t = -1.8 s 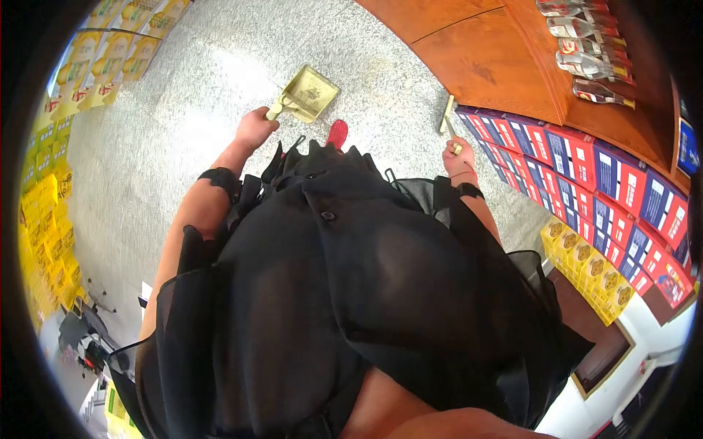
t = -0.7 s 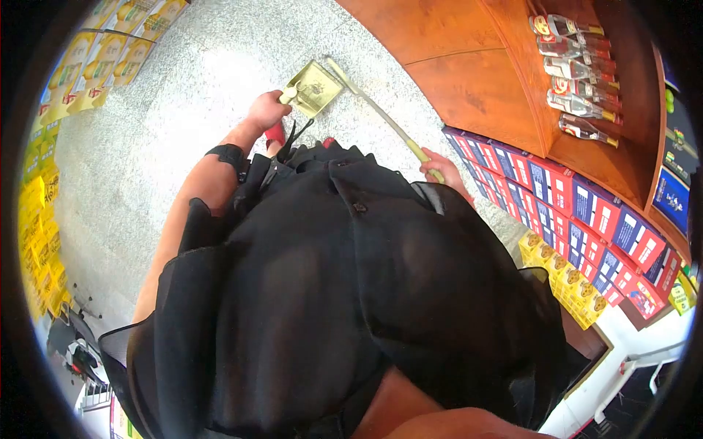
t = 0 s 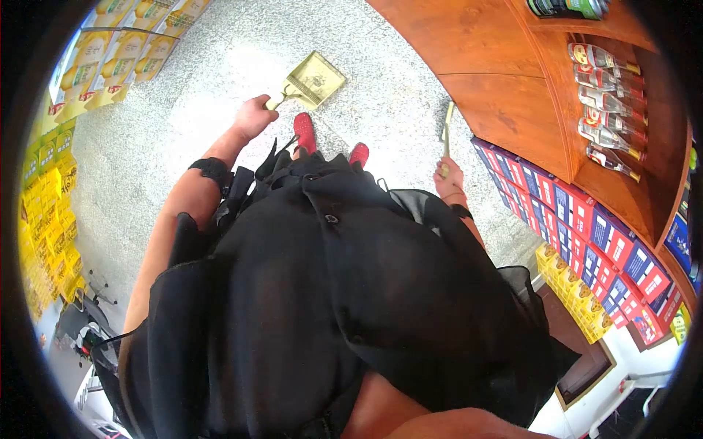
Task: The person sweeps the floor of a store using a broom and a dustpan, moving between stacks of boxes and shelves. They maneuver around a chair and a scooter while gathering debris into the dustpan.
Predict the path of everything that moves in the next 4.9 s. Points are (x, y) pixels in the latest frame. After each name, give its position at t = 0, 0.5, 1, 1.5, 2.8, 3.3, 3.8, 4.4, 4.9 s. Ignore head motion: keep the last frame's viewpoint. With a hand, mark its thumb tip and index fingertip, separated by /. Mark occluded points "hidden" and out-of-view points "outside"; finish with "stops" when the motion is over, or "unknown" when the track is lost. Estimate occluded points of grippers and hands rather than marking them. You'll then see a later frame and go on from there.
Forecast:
pale yellow long-handled dustpan: (313, 81) (276, 79) (246, 71) (239, 38) (195, 9) (160, 21) (153, 18) outside outside
broom with pale yellow grip: (446, 136) (354, 74) (320, 46) (344, 6) outside outside outside outside outside
left hand: (274, 115)/(272, 110) (247, 110)/(245, 106) (224, 105)/(225, 100) (215, 77)/(217, 75) (177, 31)/(178, 32) (146, 47)/(148, 45) (136, 50)/(140, 49) (142, 30)/(146, 31) (140, 22)/(144, 22)
right hand: (443, 157)/(445, 160) (376, 119)/(374, 108) (373, 85)/(374, 71) (361, 39)/(363, 35) outside outside outside outside outside

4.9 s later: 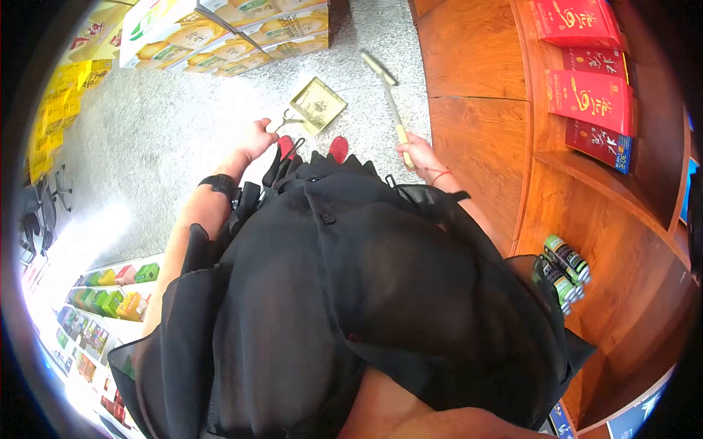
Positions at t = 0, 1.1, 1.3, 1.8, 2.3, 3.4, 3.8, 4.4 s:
pale yellow long-handled dustpan: (316, 105) (234, 99) (233, 104) (229, 131) (212, 152) (178, 173) (179, 197) (173, 246)
broom with pale yellow grip: (391, 102) (270, 114) (251, 136) (295, 170) (218, 191) (159, 231) (193, 271) (164, 278)
left hand: (276, 137)/(277, 129) (194, 110)/(200, 106) (188, 110)/(193, 106) (177, 126)/(179, 124) (165, 140)/(168, 137) (146, 145)/(152, 141) (148, 168)/(153, 163) (154, 220)/(160, 215)
right hand: (397, 148)/(396, 140) (272, 163)/(285, 146) (264, 191)/(273, 174) (276, 207)/(285, 196) (220, 235)/(226, 218) (150, 258)/(154, 251) (171, 274)/(185, 273) (149, 291)/(158, 284)

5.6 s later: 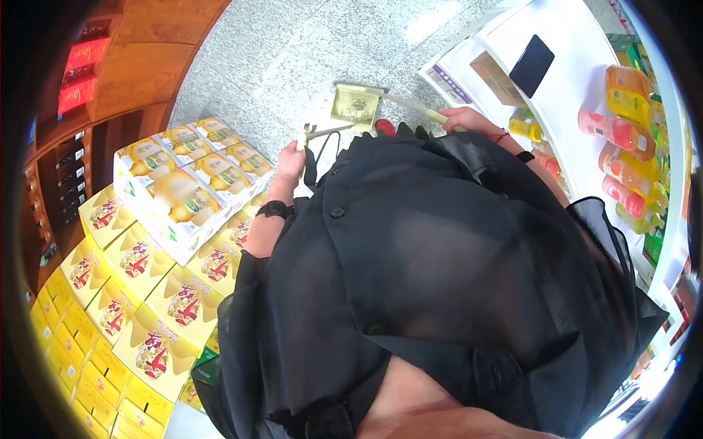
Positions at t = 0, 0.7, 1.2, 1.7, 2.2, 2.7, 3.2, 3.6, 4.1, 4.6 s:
pale yellow long-handled dustpan: (355, 106) (313, 155) (309, 200) (314, 211) (352, 194) (379, 182) (406, 196) (404, 200) (392, 231) (402, 248)
broom with pale yellow grip: (402, 101) (381, 101) (331, 200) (383, 175) (415, 171) (442, 181) (470, 173) (453, 210) (472, 220) (455, 258)
left hand: (305, 152)/(306, 147) (291, 206)/(289, 202) (292, 241)/(292, 236) (296, 249)/(297, 244) (324, 238)/(323, 233) (350, 229)/(349, 223) (370, 237)/(368, 232) (368, 232)/(366, 228) (355, 254)/(355, 248) (368, 265)/(368, 260)
right hand: (446, 129)/(436, 115) (401, 125)/(400, 119) (371, 213)/(365, 204) (415, 210)/(418, 187) (449, 208)/(445, 200) (483, 219)/(475, 197) (496, 210)/(491, 189) (496, 239)/(492, 222) (480, 252)/(484, 236) (460, 289)/(463, 273)

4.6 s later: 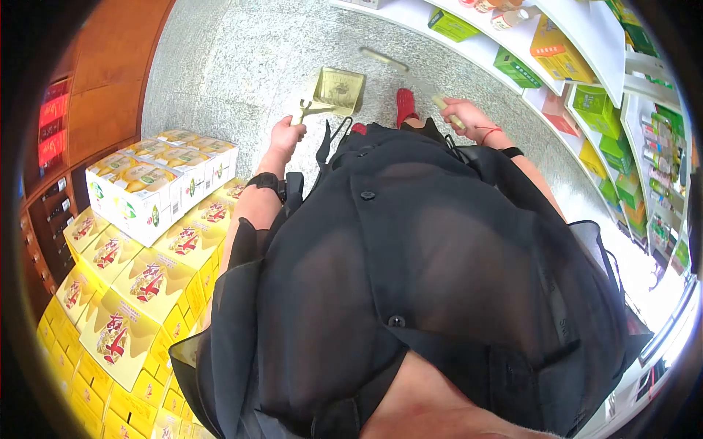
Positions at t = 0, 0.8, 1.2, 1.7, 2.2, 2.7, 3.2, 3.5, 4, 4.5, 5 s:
pale yellow long-handled dustpan: (337, 91) (379, 93) (417, 96) (431, 102) (443, 110) (446, 116) (409, 135) (369, 167) (335, 226) (318, 250) (313, 247)
broom with pale yellow grip: (411, 77) (517, 111) (502, 96) (500, 113) (553, 138) (513, 105) (474, 113) (443, 97) (361, 208) (316, 197) (305, 201)
left hand: (305, 129)/(304, 126) (345, 122)/(344, 119) (380, 129)/(376, 125) (395, 134)/(390, 130) (405, 139)/(402, 136) (410, 148)/(402, 143) (386, 179)/(384, 173) (357, 220)/(353, 215) (335, 267)/(333, 262) (333, 286)/(330, 282) (330, 283)/(328, 280)
right hand: (443, 113)/(441, 101) (532, 133)/(529, 131) (515, 136)/(515, 137) (541, 148)/(529, 136) (559, 149)/(559, 151) (534, 147)/(528, 141) (525, 127)/(510, 116) (474, 112)/(469, 105) (401, 199)/(391, 185) (358, 189)/(348, 173) (337, 192)/(331, 189)

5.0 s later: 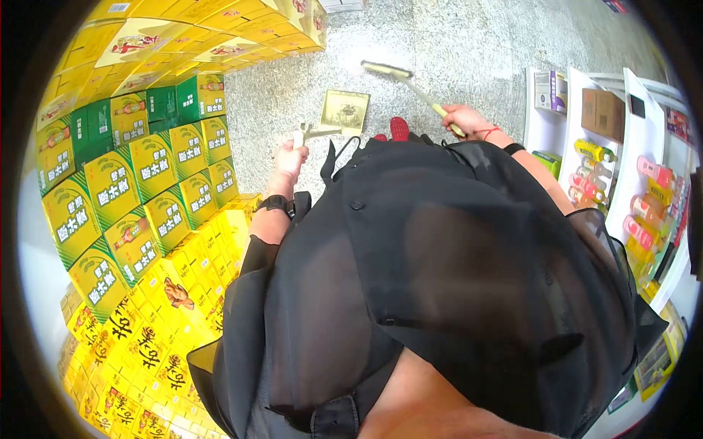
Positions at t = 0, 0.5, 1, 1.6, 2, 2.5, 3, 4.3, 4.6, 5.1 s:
pale yellow long-handled dustpan: (344, 113) (343, 108) (310, 117) (249, 148) (235, 166) (232, 165) (214, 153) (219, 188) (224, 212) (238, 235)
broom with pale yellow grip: (415, 90) (403, 66) (353, 69) (260, 99) (248, 109) (222, 139) (185, 91) (186, 149) (194, 187) (190, 208)
left hand: (307, 151)/(307, 146) (308, 151)/(308, 147) (282, 164)/(282, 160) (243, 191)/(244, 187) (234, 207)/(234, 205) (231, 209)/(230, 207) (223, 203)/(224, 203) (241, 226)/(240, 225) (246, 242)/(247, 241) (267, 268)/(267, 267)
right hand: (444, 120)/(437, 114) (451, 84)/(443, 75) (378, 88)/(376, 82) (293, 102)/(293, 99) (266, 118)/(268, 116) (240, 124)/(245, 119) (199, 96)/(203, 96) (197, 142)/(198, 140) (201, 170)/(203, 170) (197, 199)/(198, 196)

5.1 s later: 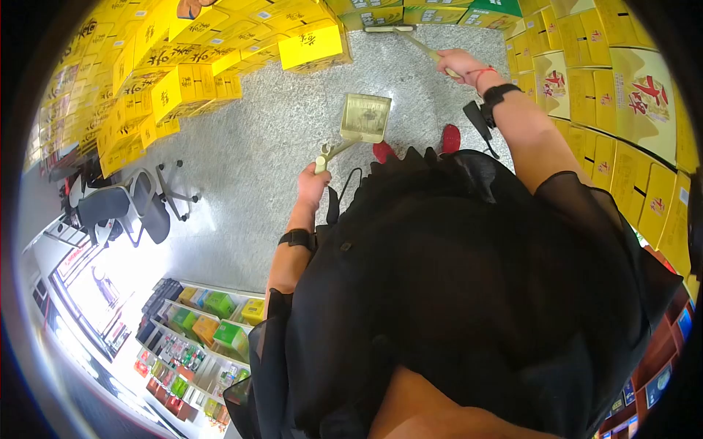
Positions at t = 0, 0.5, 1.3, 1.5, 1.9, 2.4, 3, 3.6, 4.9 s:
pale yellow long-handled dustpan: (365, 119) (349, 133) (379, 131) (389, 133) (402, 129) (371, 141) (346, 166) (393, 230) (380, 283)
broom with pale yellow grip: (416, 43) (399, 111) (458, 104) (451, 119) (474, 137) (454, 147) (384, 216) (426, 289) (391, 334)
left hand: (328, 176)/(327, 174) (317, 182)/(316, 182) (335, 173)/(335, 170) (344, 171)/(343, 168) (342, 159)/(342, 156) (313, 156)/(313, 153) (293, 164)/(295, 161) (350, 208)/(355, 205) (350, 260)/(352, 258)
right hand: (437, 68)/(438, 67) (436, 155)/(427, 137) (472, 142)/(469, 137) (480, 160)/(470, 143) (509, 180)/(500, 165) (448, 179)/(447, 174) (398, 264)/(403, 245) (401, 302)/(409, 294) (373, 332)/(375, 330)

